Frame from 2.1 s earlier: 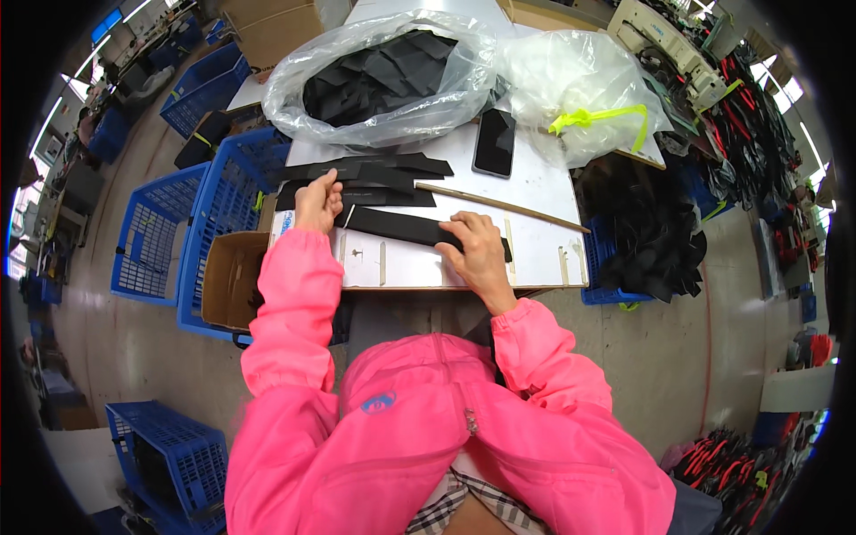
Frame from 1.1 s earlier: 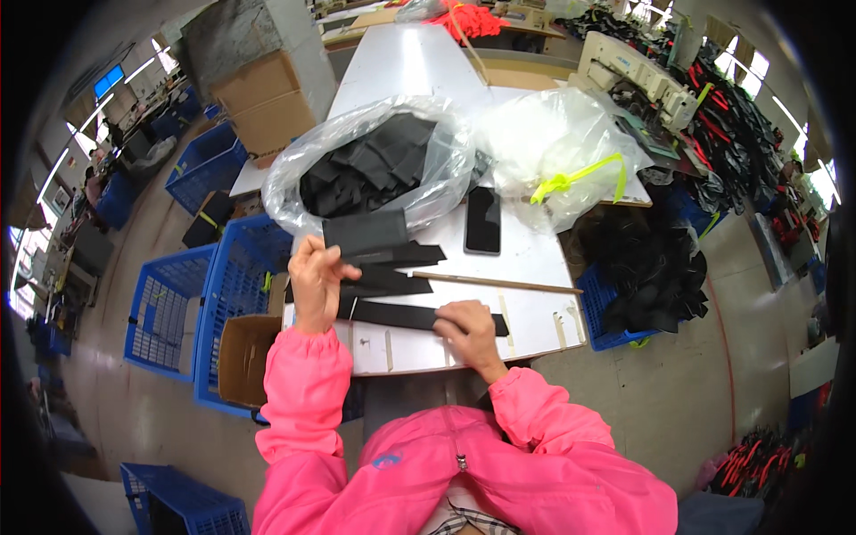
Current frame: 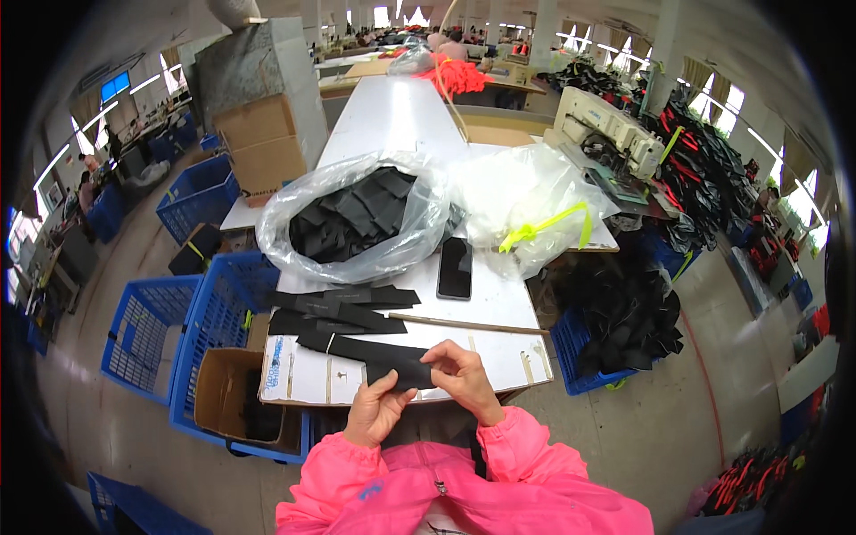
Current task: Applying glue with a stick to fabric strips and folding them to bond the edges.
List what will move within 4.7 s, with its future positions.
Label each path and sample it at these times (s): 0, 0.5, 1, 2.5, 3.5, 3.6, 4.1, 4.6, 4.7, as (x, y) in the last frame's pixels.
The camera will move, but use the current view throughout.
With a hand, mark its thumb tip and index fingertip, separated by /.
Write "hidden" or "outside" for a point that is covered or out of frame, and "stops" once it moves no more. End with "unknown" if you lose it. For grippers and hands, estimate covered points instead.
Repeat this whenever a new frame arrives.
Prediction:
short black fabric sleeve: (400, 372) (418, 369) (412, 369) (393, 373) (411, 353) (412, 355) (412, 357) (403, 359) (399, 370)
left hand: (391, 372)/(398, 363) (430, 388)/(417, 356) (412, 378)/(410, 365) (390, 379)/(389, 380) (394, 353)/(410, 344) (396, 355)/(408, 348) (403, 353)/(398, 362) (388, 352)/(387, 361) (390, 357)/(389, 364)
right hand: (432, 372)/(427, 365) (433, 370)/(432, 360) (425, 372)/(424, 362) (403, 379)/(407, 383) (429, 354)/(434, 337) (429, 363)/(431, 340) (420, 362)/(427, 331) (409, 378)/(404, 341) (411, 388)/(400, 349)

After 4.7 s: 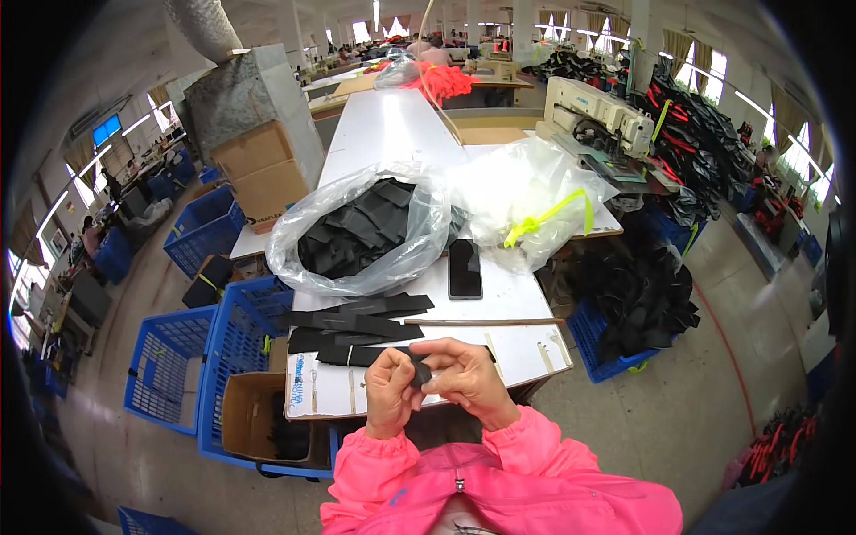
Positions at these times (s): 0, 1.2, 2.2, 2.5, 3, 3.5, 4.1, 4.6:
short black fabric sleeve: (420, 373) (436, 358) (422, 373) (415, 366) hidden hidden (431, 354) (427, 356)
left hand: (410, 362)/(410, 369) (428, 363)/(432, 353) (414, 370)/(411, 372) (413, 366)/(412, 366) (411, 369)/(423, 363) (418, 374)/(424, 358) (419, 369)/(427, 353) (412, 370)/(423, 354)
right hand: (433, 389)/(419, 353) (449, 351)/(437, 339) (427, 367)/(430, 356) (421, 358)/(422, 345) (418, 366)/(415, 356) (418, 367)/(416, 360) (445, 349)/(451, 343) (445, 354)/(449, 345)

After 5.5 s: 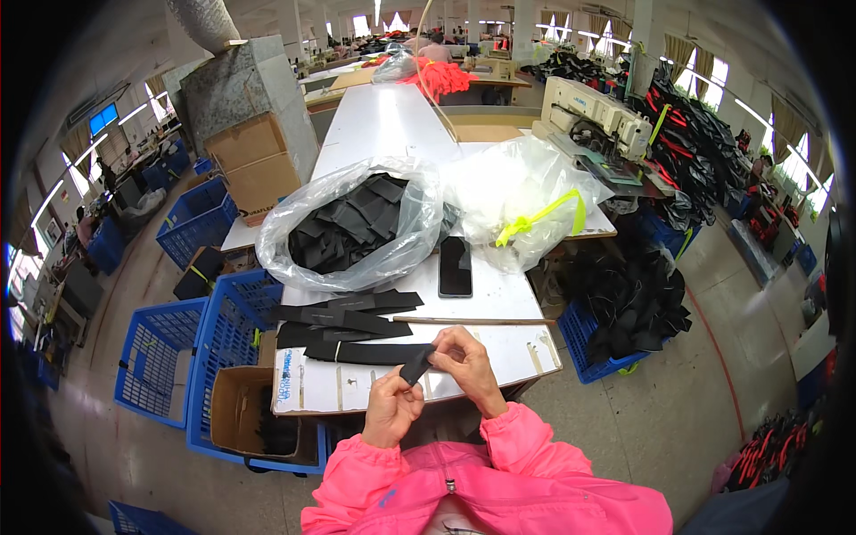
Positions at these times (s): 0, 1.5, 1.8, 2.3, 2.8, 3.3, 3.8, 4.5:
short black fabric sleeve: (417, 365) (395, 382) (383, 374) (376, 371) (378, 370) (365, 368) (370, 362) (376, 354)
left hand: (405, 383)/(416, 372) (380, 354)/(384, 351) (374, 344)/(377, 352) (353, 344)/(370, 367) (363, 342)/(376, 362) (354, 336)/(361, 357) (375, 325)/(374, 347) (363, 317)/(374, 343)
right hand: (431, 357)/(440, 353) (388, 389)/(393, 405) (380, 385)/(394, 383) (384, 377)/(389, 377) (392, 369)/(394, 369) (385, 403)/(367, 375) (378, 379)/(368, 354) (394, 392)/(386, 365)

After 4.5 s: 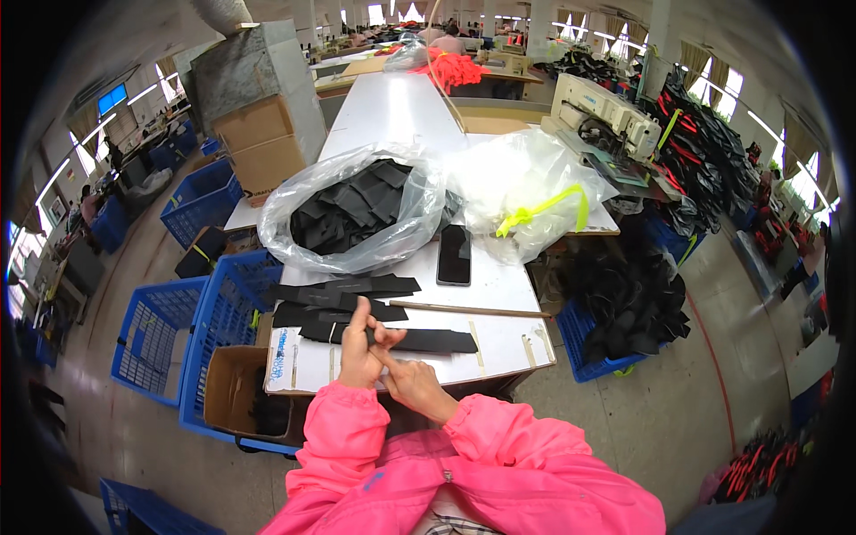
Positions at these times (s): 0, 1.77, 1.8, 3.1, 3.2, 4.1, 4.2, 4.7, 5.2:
short black fabric sleeve: (370, 337) (327, 340) (327, 339) (283, 340) (279, 337) (290, 339) (302, 336) (332, 336) (333, 331)
wooden stick: (469, 309) (412, 372) (412, 371) (351, 383) (345, 390) (329, 357) (340, 355) (367, 362) (473, 313)
left hand: (359, 300)/(368, 326) (303, 309)/(318, 331) (304, 309)/(320, 332) (300, 324)/(303, 361) (292, 323)/(299, 359) (329, 332)/(338, 362) (328, 334)/(348, 366) (323, 334)/(362, 352) (331, 328)/(347, 348)
right hand: (386, 377)/(380, 350) (473, 390)/(475, 382) (471, 391)/(473, 383) (390, 406)/(393, 407) (378, 412)/(380, 412) (381, 393)/(385, 393) (384, 391)/(387, 390) (403, 392)/(398, 399) (488, 320)/(489, 315)

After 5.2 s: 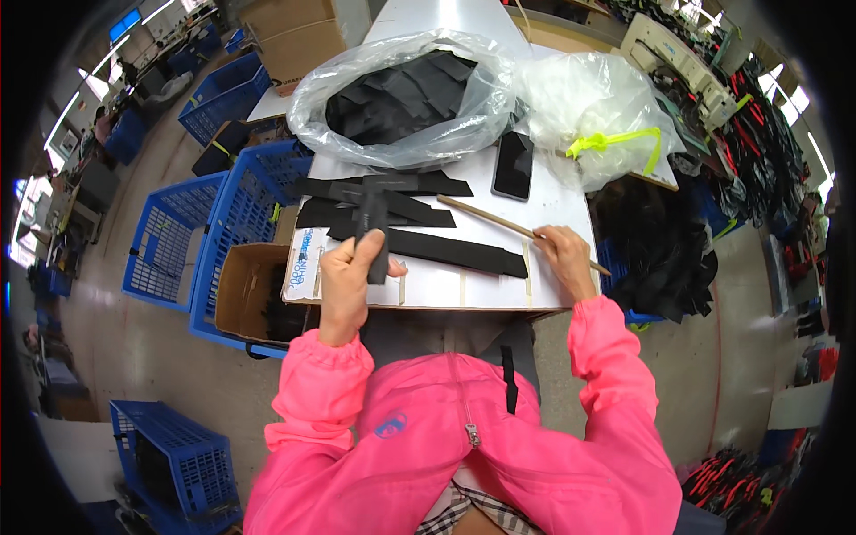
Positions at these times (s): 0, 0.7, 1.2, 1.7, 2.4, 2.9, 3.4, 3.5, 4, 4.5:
short black fabric sleeve: (372, 235) (411, 290) (361, 277) (406, 291) (420, 272) (398, 279) (380, 285) (394, 288) (389, 290) (387, 283)
wooden stick: (524, 231) (507, 225) stops
long black fabric strip: (428, 247) (428, 247) (428, 247) (418, 242) (511, 243) (476, 275) (474, 282) (483, 289) (499, 303) (492, 313)
left hand: (370, 231)/(387, 256) (401, 302)/(393, 295) (337, 266)/(360, 244) (410, 288)/(407, 272) (413, 276)/(412, 265) (403, 258)/(413, 247) (392, 264)/(400, 262) (410, 270)/(413, 268) (381, 263)/(408, 266) (394, 261)/(407, 253)
right hand: (540, 242)/(542, 237) (445, 286)/(447, 291) (397, 270)/(400, 273) (416, 250)/(419, 246) (565, 225)/(556, 220) (494, 281)/(489, 273) (490, 287)/(479, 274) (465, 292)/(458, 275) (463, 285)/(466, 282) (452, 297)/(460, 299)

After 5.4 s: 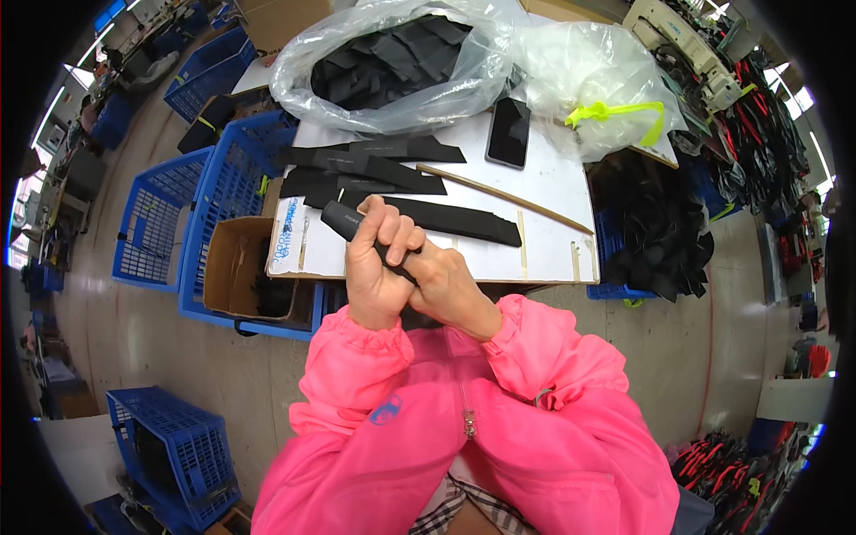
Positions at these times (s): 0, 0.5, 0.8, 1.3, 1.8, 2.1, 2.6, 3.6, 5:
short black fabric sleeve: (364, 237) (352, 221) (382, 232) (392, 236) (416, 258) (441, 305) (446, 276) (355, 162) (344, 151)
long black fabric strip: (441, 288) (436, 265) (458, 286) (437, 278) (414, 271) (430, 325) (445, 276) (364, 156) (349, 152)
left hand: (375, 200)/(374, 218) (388, 202)/(381, 205) (418, 206)/(420, 212) (431, 216)/(422, 254) (462, 251)/(432, 266) (476, 330)/(461, 339) (471, 271)/(469, 303) (385, 155)/(402, 165) (383, 146)/(386, 151)
right hand: (411, 282)/(396, 263) (427, 282)/(406, 259) (432, 280)/(422, 263) (432, 282)/(427, 259) (489, 252)/(486, 214) (479, 260)/(470, 252) (456, 187)/(450, 204) (472, 224)/(473, 220) (470, 204)/(474, 175)

